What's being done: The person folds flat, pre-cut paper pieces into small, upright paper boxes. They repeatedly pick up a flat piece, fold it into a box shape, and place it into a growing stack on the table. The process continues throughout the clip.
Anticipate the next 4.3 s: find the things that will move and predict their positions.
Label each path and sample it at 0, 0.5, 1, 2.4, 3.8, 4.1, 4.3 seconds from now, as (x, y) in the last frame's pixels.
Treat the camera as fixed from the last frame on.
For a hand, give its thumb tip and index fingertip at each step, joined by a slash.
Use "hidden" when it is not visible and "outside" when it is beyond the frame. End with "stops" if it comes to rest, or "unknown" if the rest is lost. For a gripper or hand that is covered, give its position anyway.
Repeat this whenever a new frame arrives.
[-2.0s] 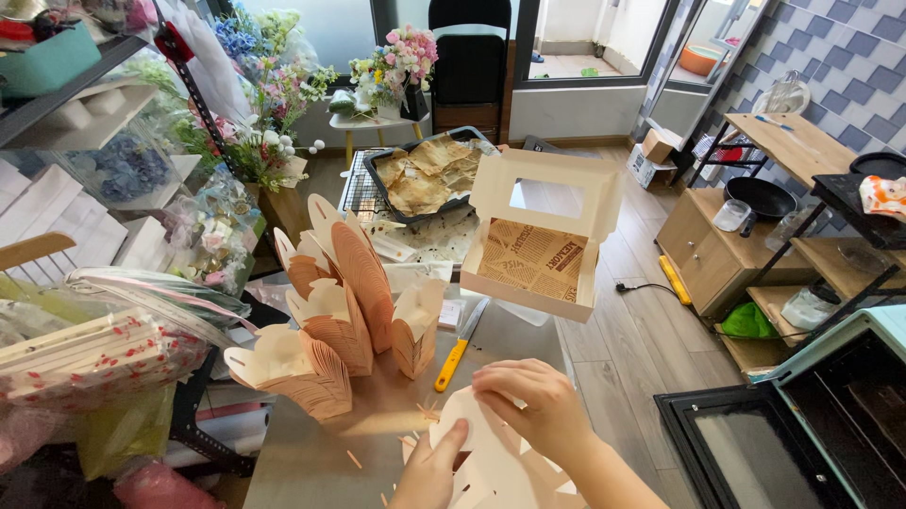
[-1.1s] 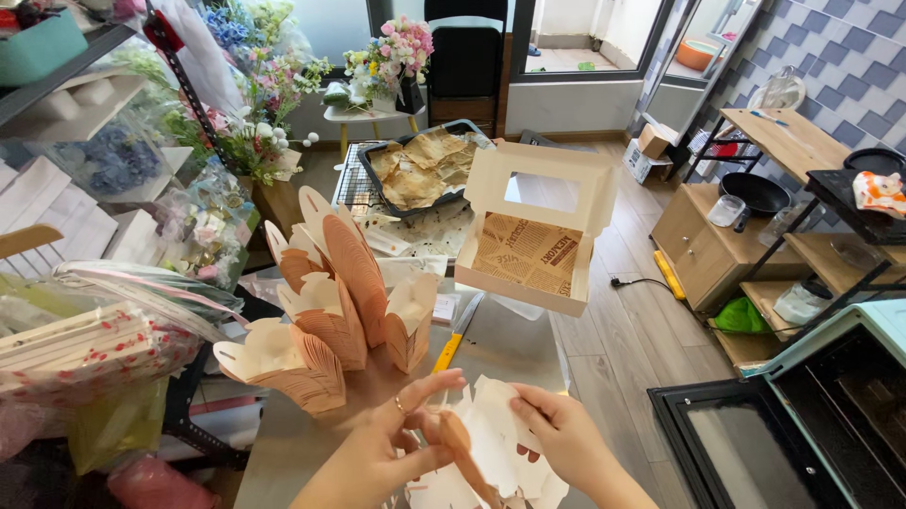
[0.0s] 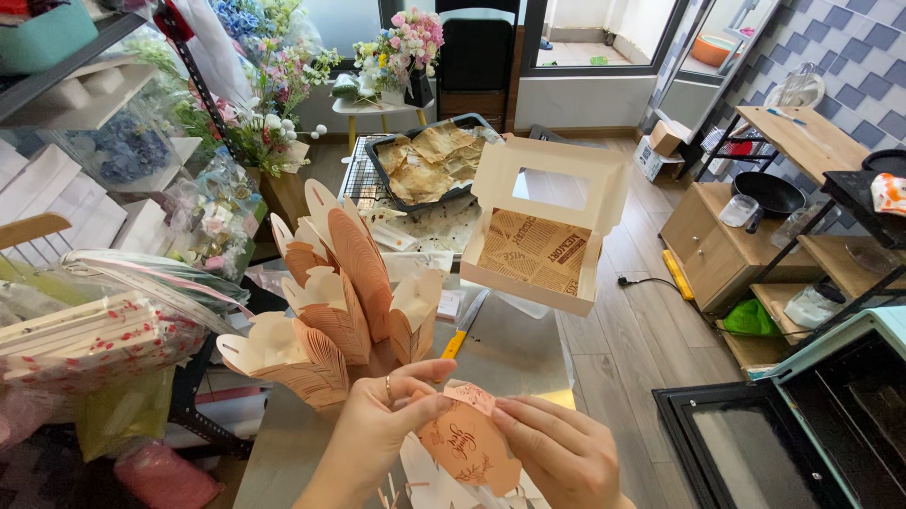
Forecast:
peach pre-cut paper box: (469, 440) (466, 436) (460, 444) (455, 442) (455, 438) (460, 477) (460, 480)
left hand: (439, 404)/(444, 415) (437, 404)/(440, 410) (433, 413)/(437, 420) (433, 397)/(440, 406) (443, 407)/(436, 385) (459, 456)/(447, 439) (464, 460)/(437, 442)
right hand: (509, 440)/(502, 411) (507, 415)/(506, 401) (497, 427)/(495, 410) (496, 424)/(494, 411) (487, 446)/(493, 415) (479, 452)/(481, 413) (471, 453)/(480, 428)

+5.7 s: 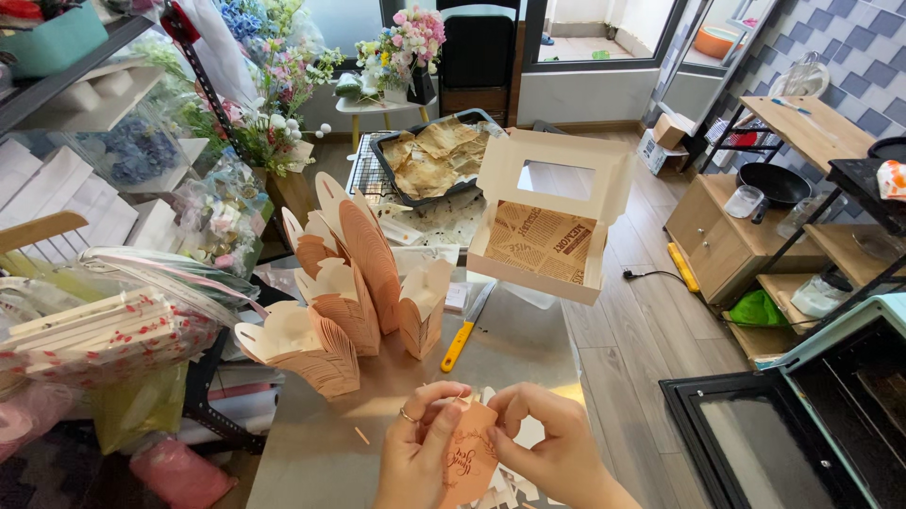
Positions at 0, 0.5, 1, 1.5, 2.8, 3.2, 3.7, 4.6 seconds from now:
peach pre-cut paper box: (469, 450) (468, 453) (458, 437) (452, 432) (389, 365) (379, 379) stops
peach pre-cut paper box: hidden hidden (533, 453) (533, 453) (487, 447) (489, 426) (476, 443) (501, 446)
left hand: (453, 406)/(461, 391) (462, 432)/(460, 426) (468, 458)/(440, 443) (459, 452)/(435, 440) (395, 402)/(384, 348) (484, 441)/(489, 428) (478, 406)/(482, 397) (459, 437)/(458, 394)
right hand: (491, 431)/(518, 433) (479, 432)/(471, 409) (476, 431)/(462, 381) (466, 435)/(458, 407) (522, 455)/(548, 397) (521, 402)/(516, 385) (503, 428)/(499, 393) (515, 430)/(503, 412)

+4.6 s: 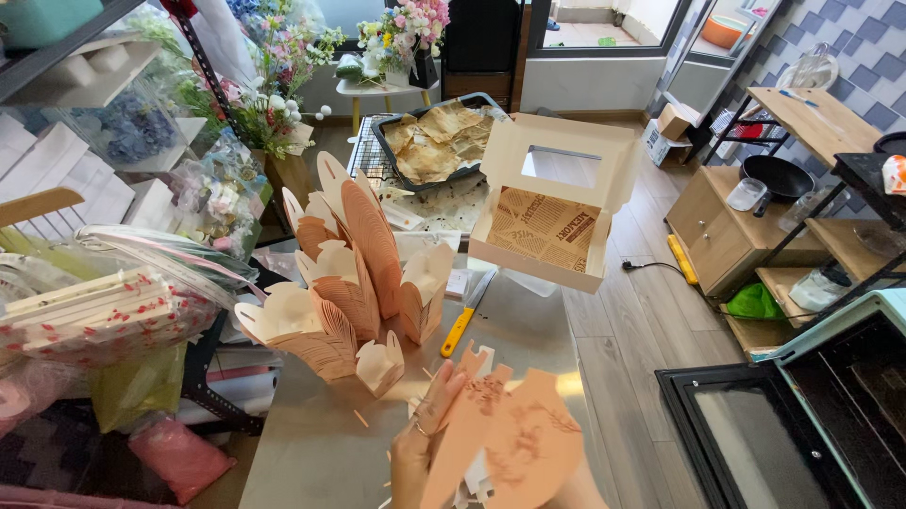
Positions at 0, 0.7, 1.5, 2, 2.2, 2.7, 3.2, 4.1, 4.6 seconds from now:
peach pre-cut paper box: (503, 436) (437, 390) (460, 388) (455, 421) (469, 427) (479, 446) (486, 391) (498, 430) (508, 434)
left hand: (461, 426)/(460, 383) (445, 405)/(452, 392) (478, 421)/(466, 390) (431, 391)/(447, 390) (455, 400)/(463, 395) (463, 403)/(473, 394) (387, 363)/(436, 343) (480, 454)/(473, 432) (496, 444)/(482, 437)
right hand: (516, 420)/(504, 402) (495, 413)/(505, 402) (487, 373)/(489, 373) (479, 396)/(492, 369) (480, 382)/(495, 377) (472, 383)/(463, 361) (523, 390)/(527, 374) (523, 439)/(506, 410) (508, 413)/(495, 376)

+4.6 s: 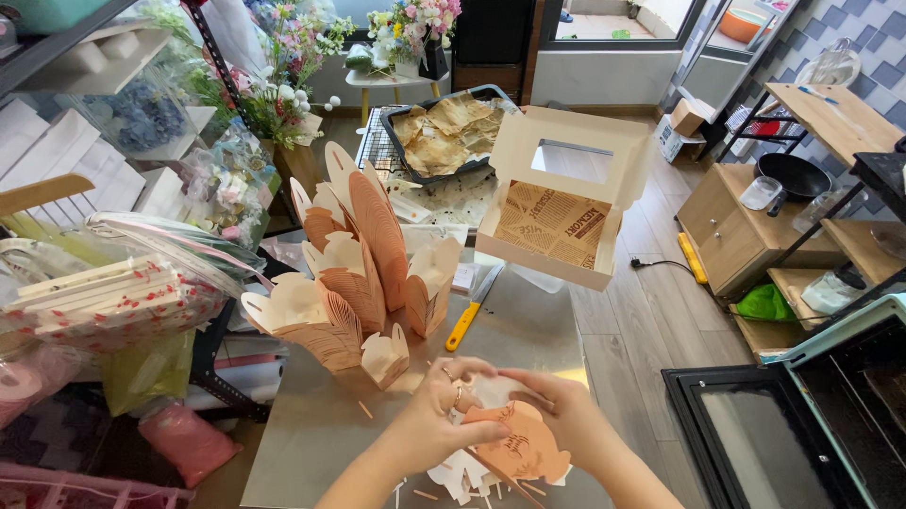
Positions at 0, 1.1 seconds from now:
peach pre-cut paper box: (510, 431) (483, 401)
left hand: (498, 441)/(483, 433) (466, 383)/(466, 369)

